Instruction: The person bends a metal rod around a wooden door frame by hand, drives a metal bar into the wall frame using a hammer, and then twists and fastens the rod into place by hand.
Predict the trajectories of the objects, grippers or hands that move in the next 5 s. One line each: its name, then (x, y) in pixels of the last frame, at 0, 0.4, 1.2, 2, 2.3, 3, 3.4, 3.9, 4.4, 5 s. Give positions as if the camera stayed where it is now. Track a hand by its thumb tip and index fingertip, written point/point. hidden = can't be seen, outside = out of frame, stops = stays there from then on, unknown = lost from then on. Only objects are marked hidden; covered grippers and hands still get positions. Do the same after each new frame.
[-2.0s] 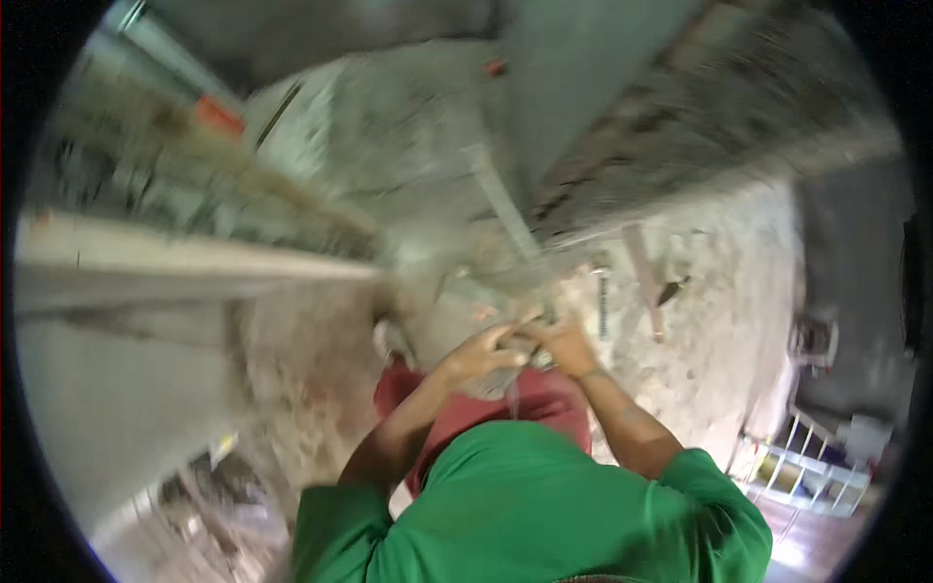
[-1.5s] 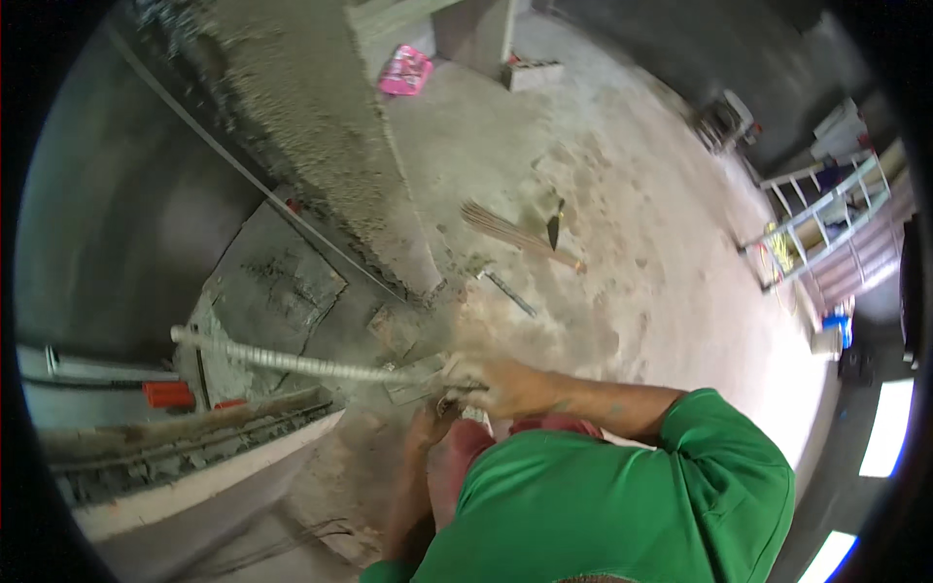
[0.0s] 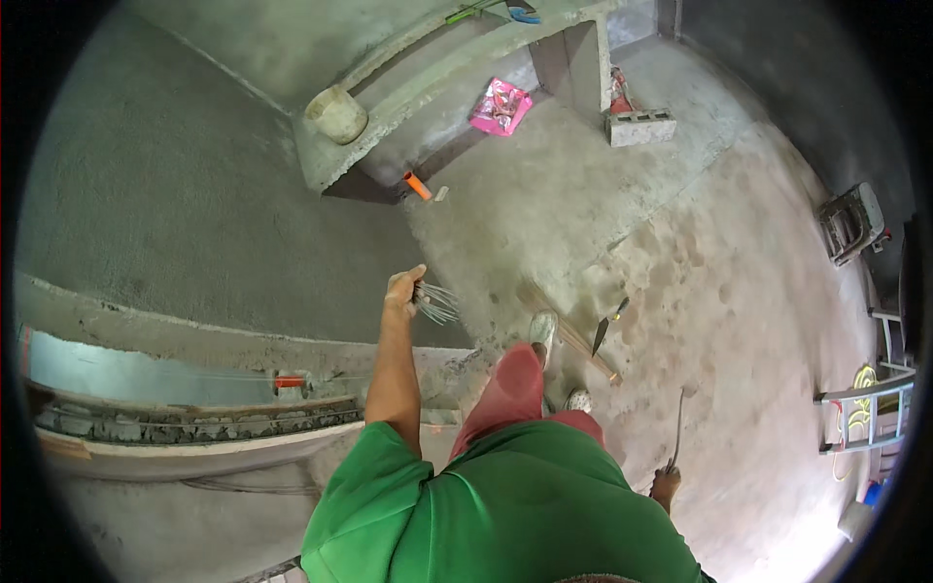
hooked rebar tying tool: (679, 430) (671, 445) (533, 305) (375, 479) (345, 488) (265, 480) (232, 452) (162, 407) (166, 390) (164, 390)
bundle of tie wires: (433, 302) (328, 178) hidden (215, 296) hidden hidden hidden hidden hidden hidden
single piece of tie wire: hidden hidden (574, 376) (415, 499) (378, 524) (276, 497) (244, 471) (178, 430) (120, 429) (119, 427)
left hand: (423, 266)/(415, 275) (317, 186)/(304, 188) (578, 389)/(579, 370) (403, 499)/(407, 487) (365, 522)/(367, 514) (262, 494)/(265, 487) (241, 471)/(237, 467) (181, 434)/(184, 430) (123, 423)/(123, 419) (116, 424)/(119, 418)
right hand: (660, 471)/(663, 473) (659, 463)/(662, 465) (585, 372)/(589, 364) (433, 496)/(438, 490) (389, 516)/(394, 510) (286, 493)/(292, 495) (252, 468)/(256, 468) (188, 432)/(192, 432) (193, 411)/(199, 413) (192, 407)/(197, 408)

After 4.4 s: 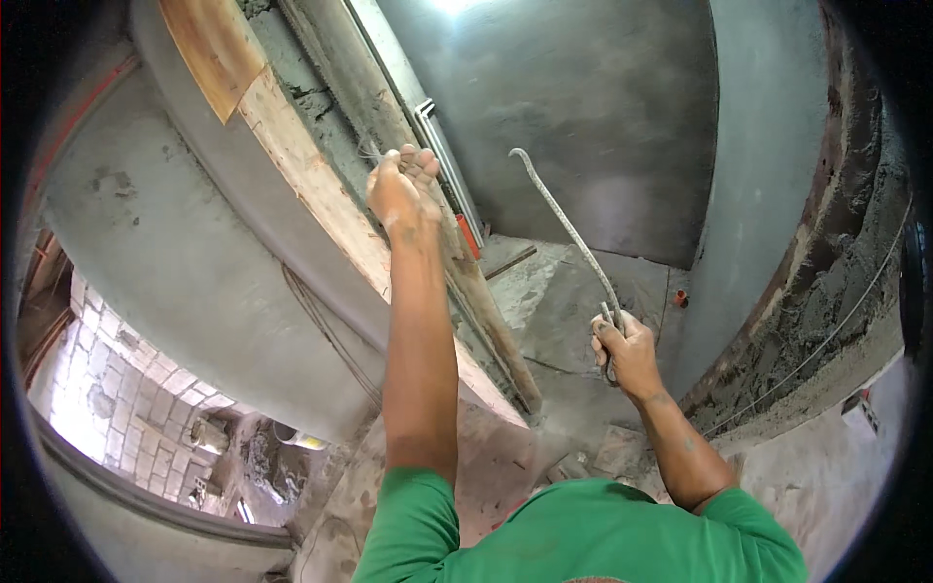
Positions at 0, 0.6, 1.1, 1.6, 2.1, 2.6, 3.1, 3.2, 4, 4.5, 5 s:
hooked rebar tying tool: (574, 236) (581, 234) (532, 182) (501, 158) (500, 155) (515, 157) (521, 144) (521, 136) (506, 79) (498, 125) (485, 135)
single piece of tie wire: (372, 152) (361, 146) (366, 125) (372, 104) (374, 110) (372, 109) hidden hidden hidden hidden (359, 117)
left hand: (394, 152)/(401, 150) (365, 137)/(379, 138) (360, 140)/(376, 136) (345, 126)/(365, 120) (353, 132)/(369, 124) (350, 135)/(389, 119) (359, 115)/(386, 110) (357, 115)/(385, 106) (371, 96)/(376, 90) (364, 96)/(376, 91) (363, 136)/(359, 139)
right hand: (602, 321)/(597, 329) (622, 321)/(618, 328) (593, 247)/(588, 238) (555, 206)/(545, 202) (552, 192)/(538, 186) (572, 192)/(550, 191) (585, 183)/(571, 170) (582, 179)/(577, 163) (602, 91)/(584, 68) (588, 168)/(615, 148) (572, 178)/(587, 152)

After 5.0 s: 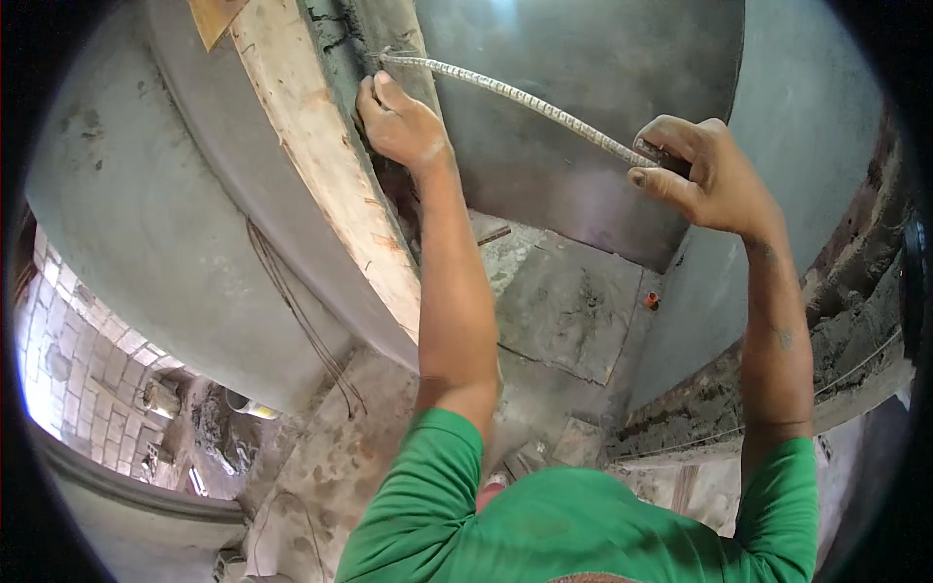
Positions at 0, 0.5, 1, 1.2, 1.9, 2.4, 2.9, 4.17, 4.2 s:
hooked rebar tying tool: (542, 106) (542, 58) (557, 23) (558, 29) (539, 48) (546, 4) (535, 68) (484, 87) (487, 87)
left hand: (377, 80)/(366, 85) (385, 72)/(384, 74) (381, 70)/(382, 74) (386, 70)/(385, 75) (397, 75)/(372, 76) (387, 77)/(368, 77) (386, 73)/(381, 75) (371, 80)/(382, 82) (372, 80)/(383, 82)
right hand: (640, 180)/(654, 155) (661, 98)/(669, 71) (647, 33)/(670, 67) (641, 34)/(662, 73) (629, 60)/(648, 100) (636, 6)/(668, 19) (627, 124)/(644, 125) (567, 118)/(600, 126) (571, 116)/(604, 125)

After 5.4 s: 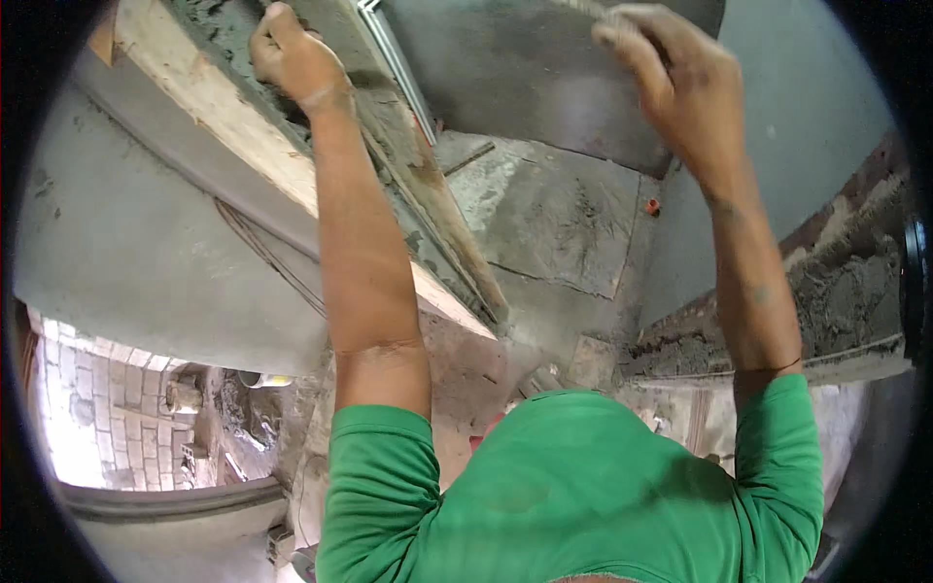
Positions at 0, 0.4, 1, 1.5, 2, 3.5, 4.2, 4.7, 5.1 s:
hooked rebar tying tool: (576, 4) (508, 21) (435, 50) (579, 113) (584, 274) hidden (592, 435) (607, 466) (655, 532)
left hand: (277, 12)/(299, 21) (285, 14)/(289, 16) (298, 14)/(305, 18) outside/(255, 23) outside/(230, 34) (480, 458)/(473, 460) (424, 422)/(418, 424) (432, 514)/(434, 514) (456, 539)/(456, 540)
right hand: (607, 36)/(616, 24) (601, 25)/(633, 57) (529, 103)/(535, 127) (661, 241)/(646, 268) (643, 337)/(641, 357) (667, 432)/(680, 439) (623, 455)/(634, 452) (621, 478)/(637, 481) (657, 538)/(662, 545)

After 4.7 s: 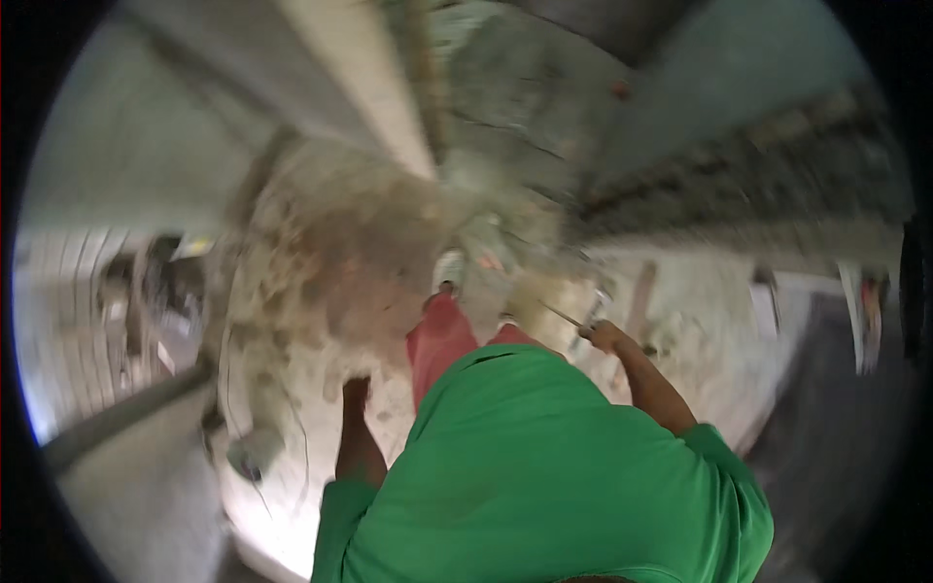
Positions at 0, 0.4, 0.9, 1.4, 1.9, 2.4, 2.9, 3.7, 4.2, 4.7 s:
hooked rebar tying tool: (563, 315) (603, 408) (580, 423) (698, 334) (438, 302) hidden hidden hidden hidden hidden
left hand: (362, 362)/(364, 362) (388, 394)/(388, 396) (383, 335)/(377, 328) (417, 413)/(402, 406) (380, 438)/(383, 446) (312, 424)/(313, 427) (273, 416)/(281, 418) (145, 367)/(149, 368) (148, 360)/(154, 364) (138, 358)/(145, 361)
right hand: (579, 331)/(593, 339) (606, 415)/(610, 425) (584, 438)/(587, 452) (692, 345)/(695, 350) (527, 350)/(532, 351) (382, 278)/(396, 277) (227, 218)/(237, 211) (169, 255)/(175, 252) (113, 243)/(117, 242) (96, 305)/(99, 303)

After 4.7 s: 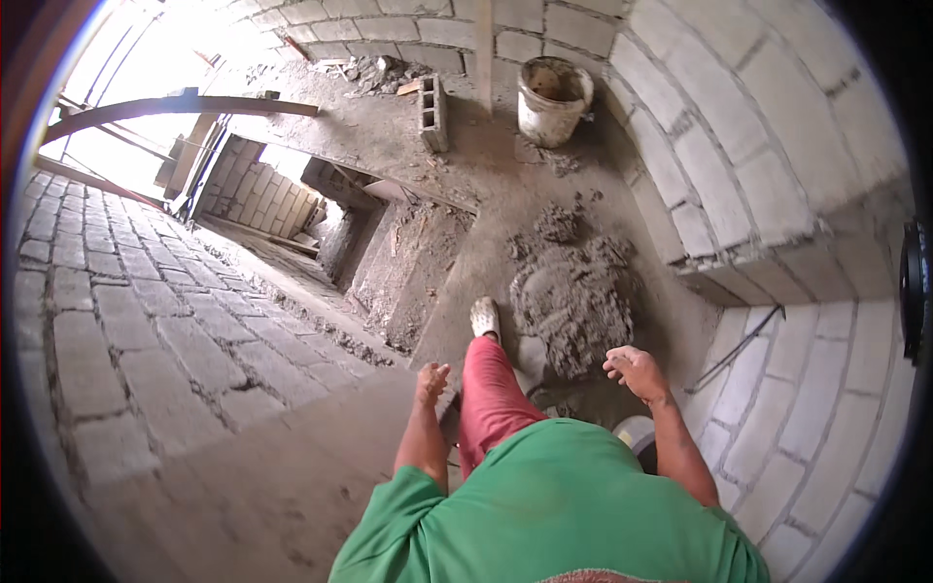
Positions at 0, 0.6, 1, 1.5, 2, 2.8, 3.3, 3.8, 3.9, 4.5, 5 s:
short straight metal bar: hidden hidden hidden hidden hidden (584, 147) (534, 113) (446, 193) (420, 228) (373, 380) (438, 470)
left hand: (448, 367)/(441, 366) (360, 333)/(360, 336) (400, 325)/(398, 332) (524, 243)/(506, 271) (522, 241)/(499, 251) (521, 220)/(500, 223) (500, 115)/(507, 118) (400, 478)/(414, 506) (394, 551)/(422, 579) outside (519, 508)/(526, 512)
right hand: (615, 357)/(612, 357) (634, 228)/(630, 238) (638, 169)/(642, 178) (615, 155)/(618, 160) (603, 168)/(611, 165) (612, 141)/(614, 149) (558, 104)/(569, 117) (453, 158)/(466, 156) (426, 191)/(439, 178) (353, 345)/(357, 334) (409, 444)/(416, 416)

